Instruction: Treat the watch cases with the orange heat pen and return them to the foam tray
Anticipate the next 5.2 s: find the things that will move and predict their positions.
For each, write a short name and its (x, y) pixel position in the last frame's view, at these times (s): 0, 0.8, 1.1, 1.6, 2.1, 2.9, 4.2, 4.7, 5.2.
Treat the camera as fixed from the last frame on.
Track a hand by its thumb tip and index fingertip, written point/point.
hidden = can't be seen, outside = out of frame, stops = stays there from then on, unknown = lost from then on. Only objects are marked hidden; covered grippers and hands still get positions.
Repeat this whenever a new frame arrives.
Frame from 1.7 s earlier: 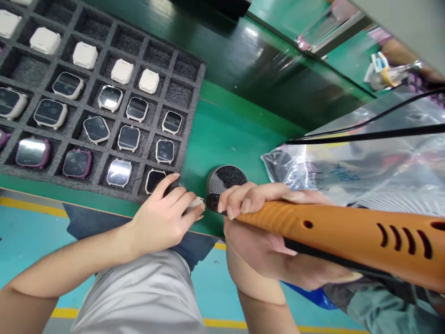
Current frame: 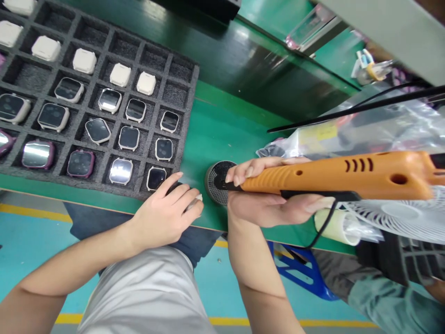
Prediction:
orange heat pen: (330, 177) (316, 210) (316, 212) (308, 215) (303, 213) (301, 204) (319, 219) (302, 212) (297, 217)
right hand: (331, 193)/(285, 163) (358, 252)/(280, 188) (361, 250)/(278, 189) (410, 274)/(281, 191) (415, 271)/(281, 189) (352, 250)/(269, 184) (405, 249)/(306, 195) (404, 257)/(284, 189) (347, 249)/(268, 191)

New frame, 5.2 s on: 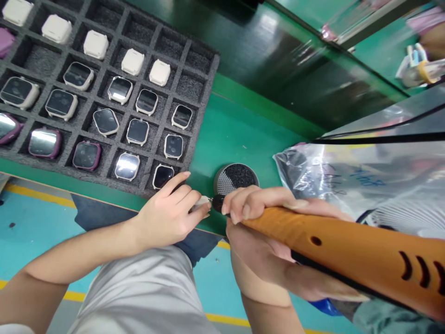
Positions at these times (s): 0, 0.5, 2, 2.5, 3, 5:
orange heat pen: (337, 247) (320, 237) (388, 225) (354, 240) (335, 245) (437, 288)
left hand: (205, 210)/(205, 206) (204, 209)/(205, 206) (205, 216)/(208, 207) (207, 216)/(208, 205) (208, 216)/(208, 206) (188, 220)/(205, 208)
right hand: (412, 302)/(299, 209) (409, 297)/(295, 204) outside/(360, 193) unknown

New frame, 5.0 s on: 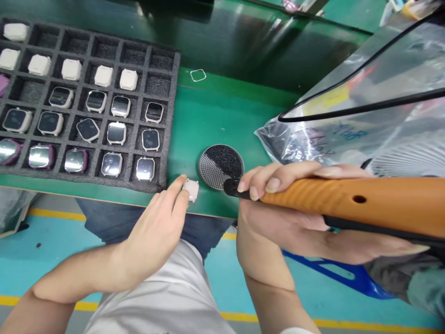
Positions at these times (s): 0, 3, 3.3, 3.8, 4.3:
orange heat pen: (348, 202) (340, 249) (428, 256) outside outside
purple watch case: (3, 84) (232, 272) (197, 213) (205, 216) hidden
left hand: (177, 205)/(191, 192) (188, 196)/(205, 182) (187, 173)/(181, 153) (187, 176)/(181, 157) (189, 180)/(193, 169)
right hand: (423, 241)/(327, 176) (386, 272)/(323, 215) outside/(363, 216) outside/(384, 236) unknown

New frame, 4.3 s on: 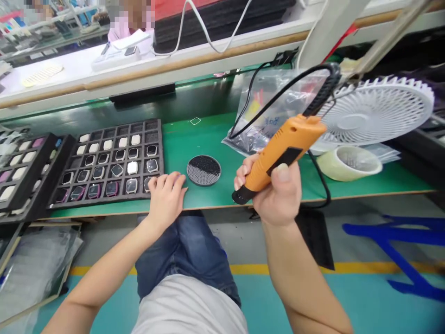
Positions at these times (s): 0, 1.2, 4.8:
orange heat pen: (282, 156) (223, 146) (202, 163)
left hand: (186, 185)/(186, 177) (189, 197)/(197, 191) (194, 193)/(196, 190)
right hand: (283, 163)/(263, 158) (245, 142)/(217, 136) (205, 153)/(199, 175)

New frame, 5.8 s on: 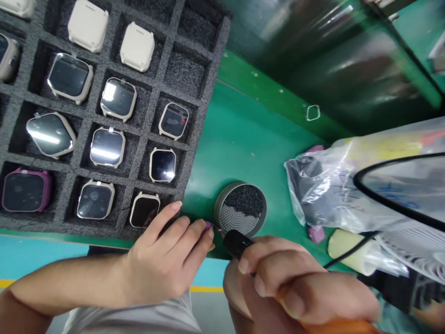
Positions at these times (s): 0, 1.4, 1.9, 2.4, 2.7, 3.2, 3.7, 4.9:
orange heat pen: (327, 325) hidden hidden hidden outside outside outside (311, 332)
left hand: (205, 244)/(212, 230) (209, 244)/(211, 230) (209, 244)/(210, 229) (206, 240)/(210, 231) (204, 241)/(210, 240) (200, 242)/(210, 237) (207, 240)/(212, 233) (203, 241)/(210, 230)

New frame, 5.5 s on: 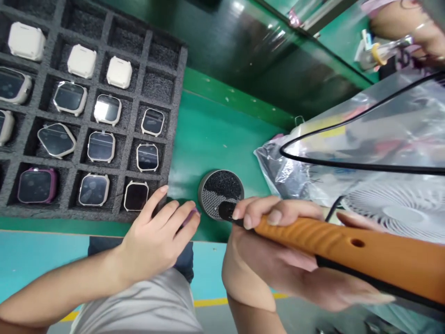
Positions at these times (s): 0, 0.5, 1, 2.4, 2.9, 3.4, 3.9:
orange heat pen: (341, 250) (323, 242) (315, 268) (311, 252) (308, 233) (301, 262) (295, 261)
left hand: (190, 228)/(198, 214) (191, 229)/(200, 220) (201, 235)/(200, 218) (194, 233)/(200, 219) (188, 229)/(199, 220) (194, 225)/(198, 216) (191, 225)/(200, 216)
right hand: (393, 282)/(368, 221) (374, 275)/(328, 216) (342, 291)/(285, 260) (340, 278)/(332, 232) (373, 291)/(320, 214) (308, 263)/(263, 253) (309, 288)/(258, 253)

